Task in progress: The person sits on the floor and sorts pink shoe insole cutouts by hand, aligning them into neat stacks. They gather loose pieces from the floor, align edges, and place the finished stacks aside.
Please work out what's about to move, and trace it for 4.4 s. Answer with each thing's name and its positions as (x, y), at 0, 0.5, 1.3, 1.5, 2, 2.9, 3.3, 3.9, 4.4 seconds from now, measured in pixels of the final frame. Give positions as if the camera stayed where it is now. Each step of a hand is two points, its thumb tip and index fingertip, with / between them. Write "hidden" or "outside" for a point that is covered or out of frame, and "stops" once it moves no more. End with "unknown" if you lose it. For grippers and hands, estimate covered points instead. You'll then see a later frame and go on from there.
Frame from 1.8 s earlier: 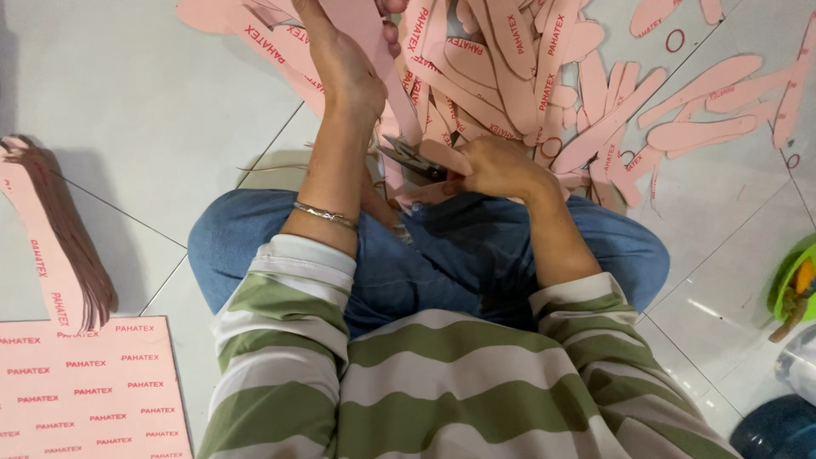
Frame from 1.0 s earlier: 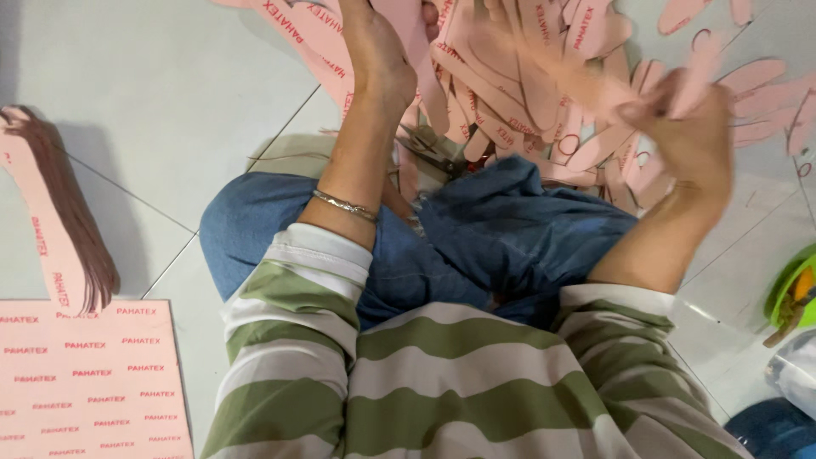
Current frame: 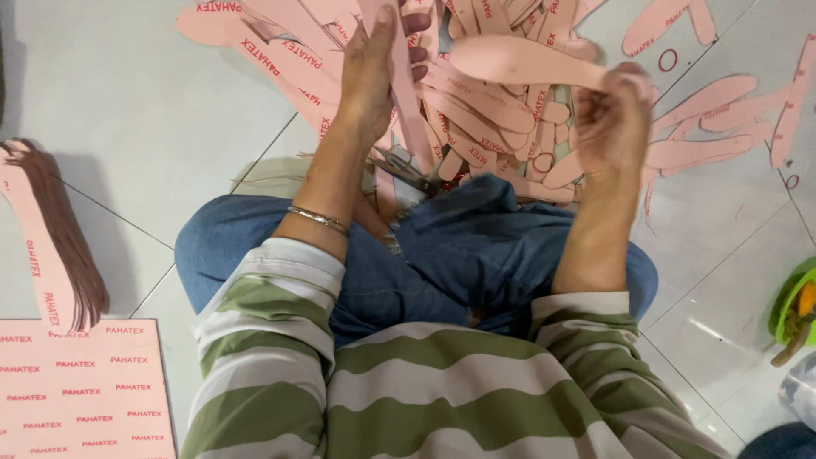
bundle of pink insoles: (399, 70) (423, 65) (426, 101) (446, 145) (415, 71) (395, 62) (412, 61) (393, 337) (323, 98)
pink insole cutout: (548, 68) (440, 104) hidden hidden hidden hidden hidden hidden hidden
left hand: (383, 14)/(404, 15) (413, 31)/(436, 24) (459, 101)/(455, 104) (470, 162)/(468, 157) (433, 83)/(422, 80) (412, 73)/(400, 57) (438, 75)/(423, 49) outside (332, 158)/(358, 144)
right hand: (614, 78)/(621, 70) (441, 134)/(443, 103) (503, 113)/(510, 72) (492, 136)/(482, 72) (497, 126)/(505, 103) (520, 90)/(528, 62) (476, 125)/(501, 78) (456, 137)/(504, 65) (499, 112)/(510, 59)

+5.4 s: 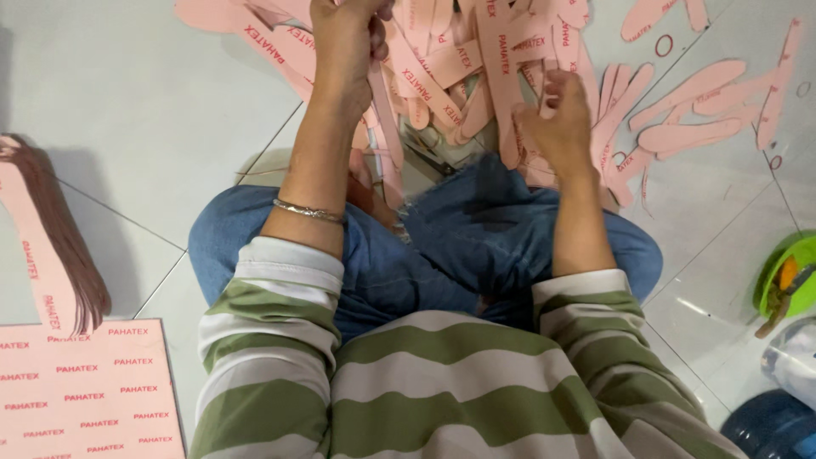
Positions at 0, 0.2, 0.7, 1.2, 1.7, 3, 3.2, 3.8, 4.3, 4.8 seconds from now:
bundle of pink insoles: (372, 57) (375, 60) (413, 34) (422, 47) (451, 92) (390, 31) (398, 22) (420, 35) (446, 72) (461, 86)
pink insole cutout: (502, 70) (499, 62) (517, 67) (498, 75) (483, 76) hidden hidden hidden hidden hidden
pink insole cutout: hidden hidden hidden hidden hidden (581, 20) (560, 25) (529, 20) (517, 28) (526, 31)
pink insole cutout: hidden hidden hidden hidden hidden (534, 75) (518, 80) (463, 34) (456, 81) (472, 72)
left hand: outside/(376, 9) outside/(381, 15) (450, 39)/(445, 26) (466, 54)/(461, 26) (490, 104)/(493, 92) (429, 33)/(419, 17) (440, 23)/outside (452, 51)/(448, 33) (474, 60)/(463, 36) (467, 75)/(474, 52)
right hand: (519, 111)/(553, 75) (494, 116)/(523, 79) (524, 94)/(518, 82) (511, 102)/(499, 82) (532, 98)/(516, 89) (538, 78)/(541, 55) (525, 98)/(522, 60) (522, 72)/(524, 35) (503, 74)/(503, 58) (488, 85)/(505, 52)

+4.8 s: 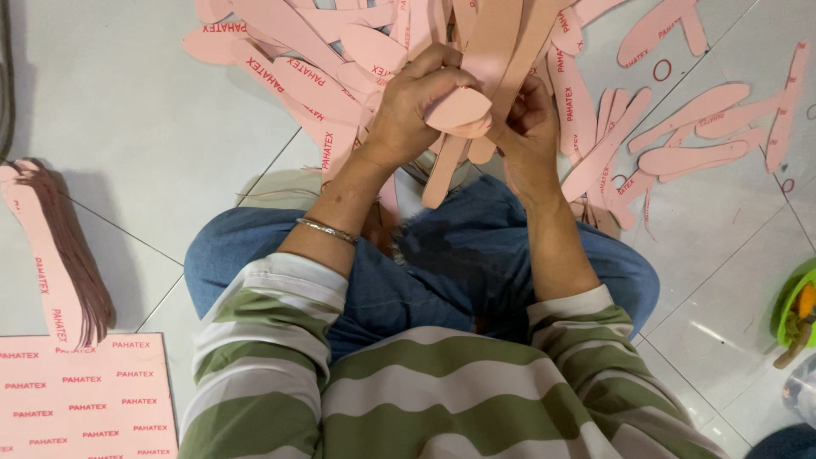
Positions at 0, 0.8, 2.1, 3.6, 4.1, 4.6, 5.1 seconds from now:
bundle of pink insoles: (459, 115) (453, 100) (393, 42) (380, 45) (378, 35) (375, 33) (371, 29)
pink insole cutout: (520, 64) (514, 66) (620, 56) hidden hidden hidden hidden
pink insole cutout: (469, 102) (463, 90) (581, 78) hidden hidden hidden hidden
pink insole cutout: hidden hidden hidden (514, 190) (500, 186) (487, 185) (516, 171)
left hand: (465, 104)/(470, 84) (465, 97)/(468, 70) (401, 40)/(408, 15) (405, 27)/(395, 20) (404, 29)/(390, 18) (402, 28)/(398, 13) (394, 25)/(391, 4)
right hand: (484, 114)/(501, 83) (479, 112)/(501, 79) (597, 82)/(629, 66) (509, 227)/(555, 182) (492, 209)/(530, 183) (480, 197)/(520, 177) (497, 184)/(527, 164)

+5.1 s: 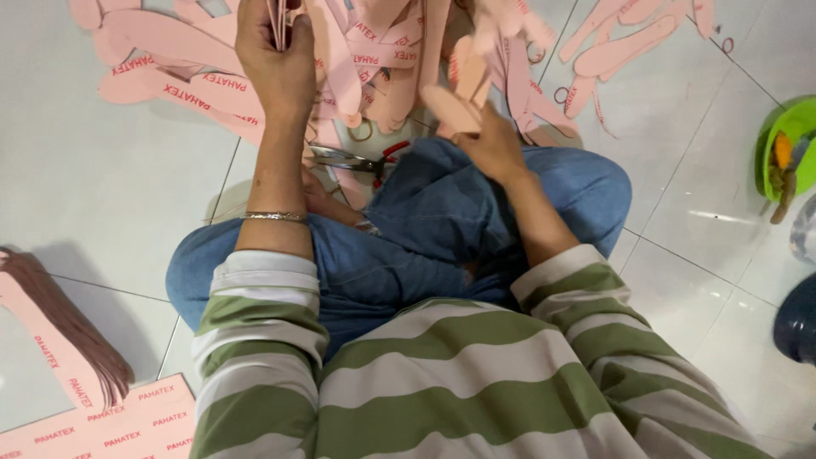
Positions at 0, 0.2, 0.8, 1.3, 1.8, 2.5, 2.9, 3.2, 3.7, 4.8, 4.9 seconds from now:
bundle of pink insoles: (281, 26) (284, 23) (280, 16) (301, 51) (306, 61) (314, 56) (362, 107) (350, 50) (357, 56) (380, 112) (380, 108)
pink insole cutout: (456, 112) (520, 74) (431, 73) stops
pink insole cutout: hidden hidden hidden hidden (463, 2) outside (401, 13) (384, 62) (359, 55) hidden hidden
left hand: (300, 15)/outside (306, 18)/outside (309, 17)/outside (316, 25)/(313, 8) (323, 39)/(320, 23) (313, 11)/(336, 16) (352, 25)/(396, 46) (378, 29)/(386, 25) (362, 32)/(387, 49) (409, 128)/(400, 122) (408, 127)/(401, 121)
right hand: (452, 135)/(474, 108) (491, 107)/(508, 84) (457, 72)/(476, 31) (449, 84)/(459, 61) (452, 37)/outside outside (381, 57)/(366, 42) (391, 101)/(407, 40) (376, 117)/(386, 59) (423, 93)/(408, 28) (413, 103)/(390, 47)

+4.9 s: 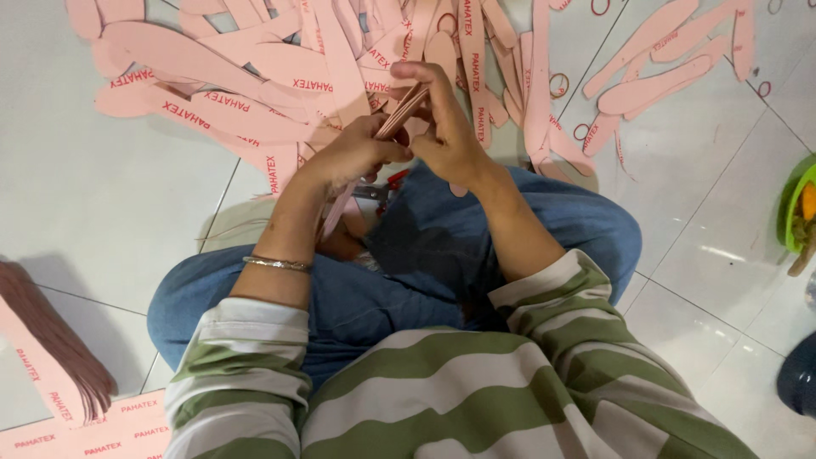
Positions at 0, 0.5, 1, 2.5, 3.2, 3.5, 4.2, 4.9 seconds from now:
bundle of pink insoles: (386, 134) (360, 121) (345, 105) (332, 63) (326, 65) (332, 54) (385, 49) (415, 40)
pink insole cutout: (654, 85) (654, 85) (618, 59) (380, 67) (411, 31) (367, 66) (376, 47) hidden
left hand: (414, 155)/(408, 146) (399, 116)/(377, 123) (384, 101)/(372, 108) (365, 50)/(361, 61) (329, 25)/(351, 41) (345, 25)/(360, 46) (400, 50)/(416, 42) (449, 92)/(382, 32)
right hand: (421, 131)/(400, 74) (523, 11)/(532, 2) (582, 65)/(588, 64) (436, 104)/(398, 121) (474, 73)/(466, 66) (426, 115)/(413, 104) (422, 112)/(412, 112) (421, 107)/(437, 87)

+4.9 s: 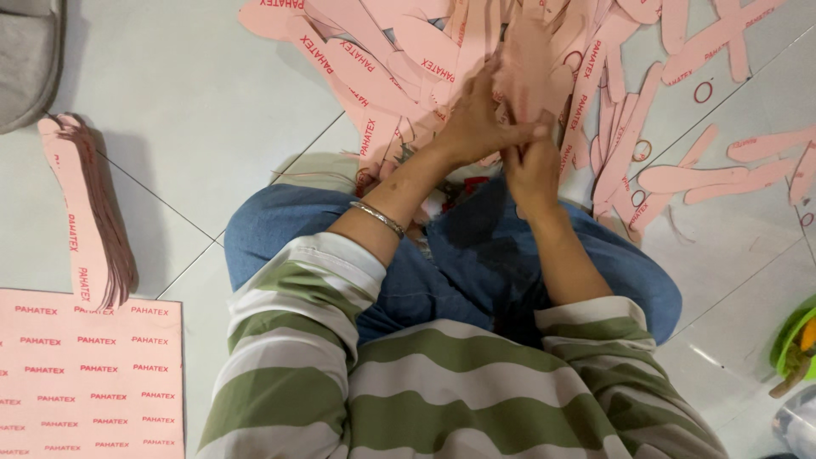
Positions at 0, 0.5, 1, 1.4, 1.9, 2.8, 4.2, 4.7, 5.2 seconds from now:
bundle of pink insoles: (525, 79) (496, 66) (418, 34) (415, 33) (378, 38) (339, 27) (320, 19) hidden hidden
heap of loose pink insoles: (510, 64) (510, 64) (526, 76) (519, 69) (554, 55) (565, 58) (575, 64) (574, 57) (583, 72)
left hand: (541, 133)/(499, 62) (523, 67)/(529, 87) (452, 15)/(439, 22) (449, 16)/(438, 20) outside/(361, 6) outside/(306, 2) outside unknown
right hand: (505, 136)/(525, 124) (524, 132)/(518, 98) (531, 141)/(554, 106) (457, 156)/(489, 88) (549, 94)/(556, 83) (457, 89)/(470, 50) (366, 118)/(418, 36) (545, 58)/outside (550, 130)/(578, 74)

